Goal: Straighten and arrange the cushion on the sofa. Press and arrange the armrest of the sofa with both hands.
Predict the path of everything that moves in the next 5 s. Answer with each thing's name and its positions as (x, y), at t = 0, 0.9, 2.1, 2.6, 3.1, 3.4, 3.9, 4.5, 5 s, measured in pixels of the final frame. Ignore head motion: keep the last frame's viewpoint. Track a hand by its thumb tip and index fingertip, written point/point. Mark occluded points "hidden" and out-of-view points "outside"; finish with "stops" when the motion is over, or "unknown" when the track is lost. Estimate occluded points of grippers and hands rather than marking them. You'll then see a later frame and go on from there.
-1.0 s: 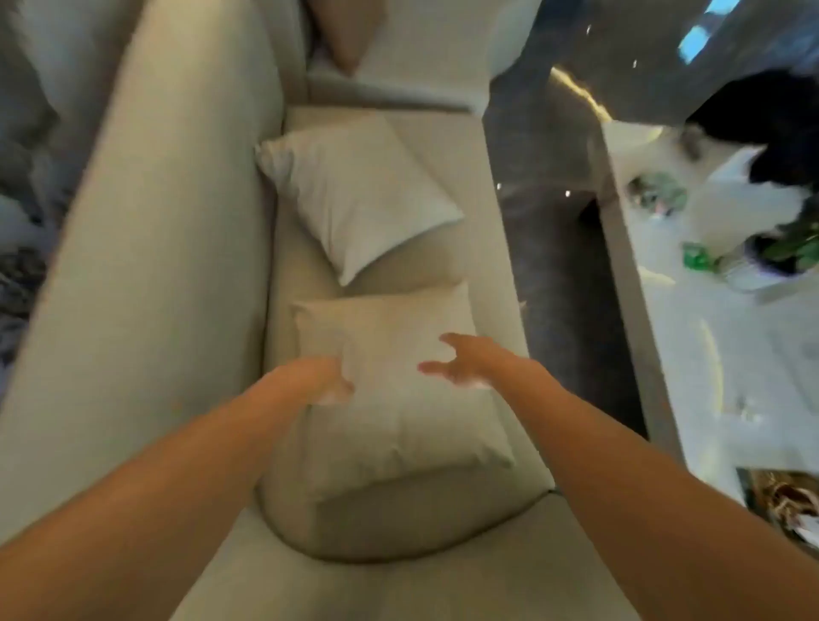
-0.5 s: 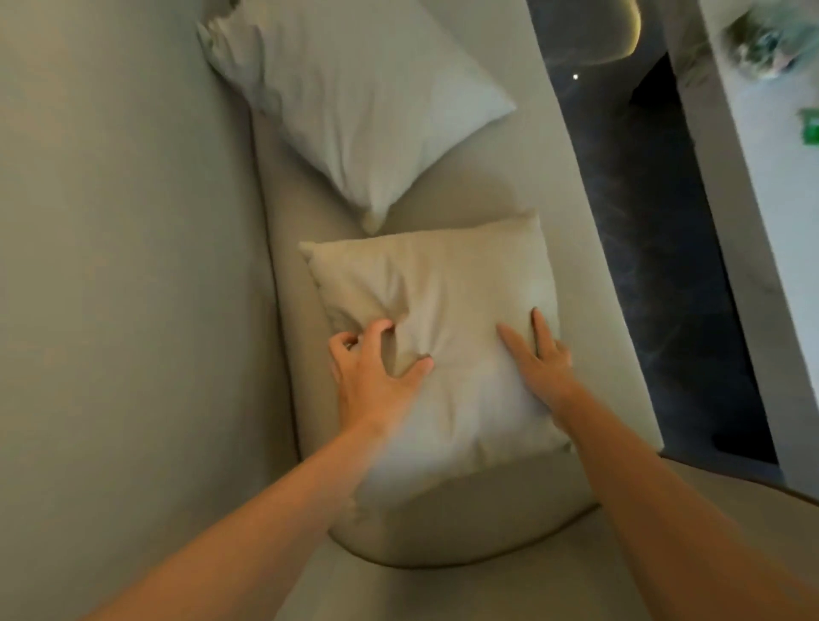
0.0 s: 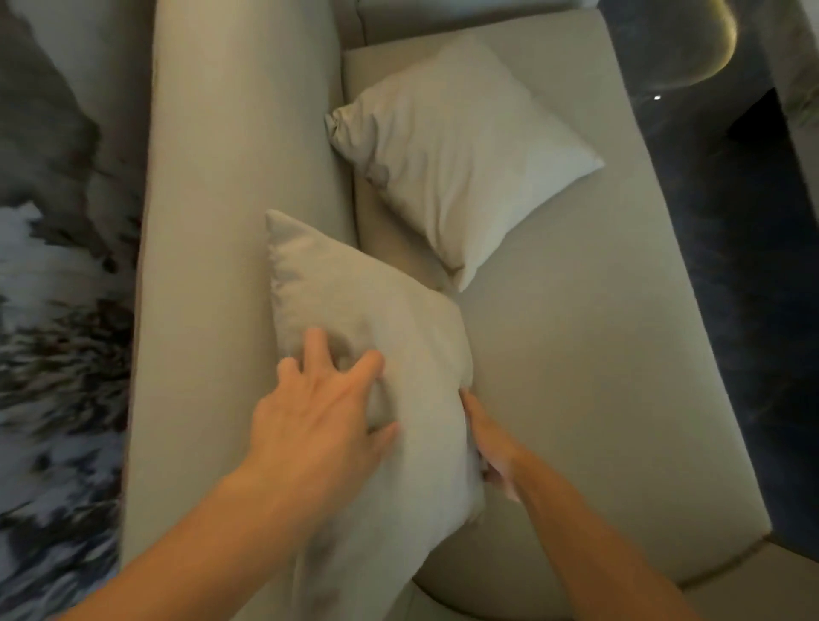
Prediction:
light beige square cushion: (381, 416) (415, 324) (401, 402) (397, 393) stops
light beige square cushion: (461, 154) (451, 151) (362, 114) stops
beige and tan sofa section: (550, 333) (550, 333) (550, 333) (550, 333) (550, 333) (562, 520) (534, 544) (461, 493) (458, 552)
left hand: (408, 419)/(385, 364) (463, 189)/(403, 163) (238, 314)/(220, 268) outside outside outside outside outside/(162, 620) outside/(172, 616)
right hand: (457, 386)/(448, 399) (485, 166)/(512, 130) (453, 366)/(452, 351) outside outside outside outside outside outside

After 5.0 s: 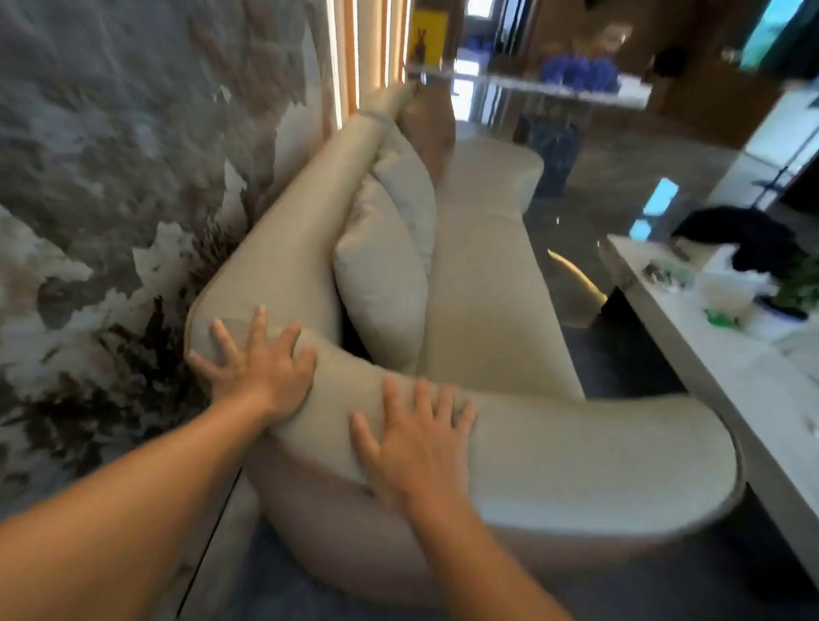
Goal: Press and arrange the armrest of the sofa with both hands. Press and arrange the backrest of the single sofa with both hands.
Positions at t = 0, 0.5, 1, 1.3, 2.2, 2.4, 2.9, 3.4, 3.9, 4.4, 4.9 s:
left hand: (310, 347)/(294, 326) outside unknown
right hand: (356, 417)/(390, 378) outside unknown

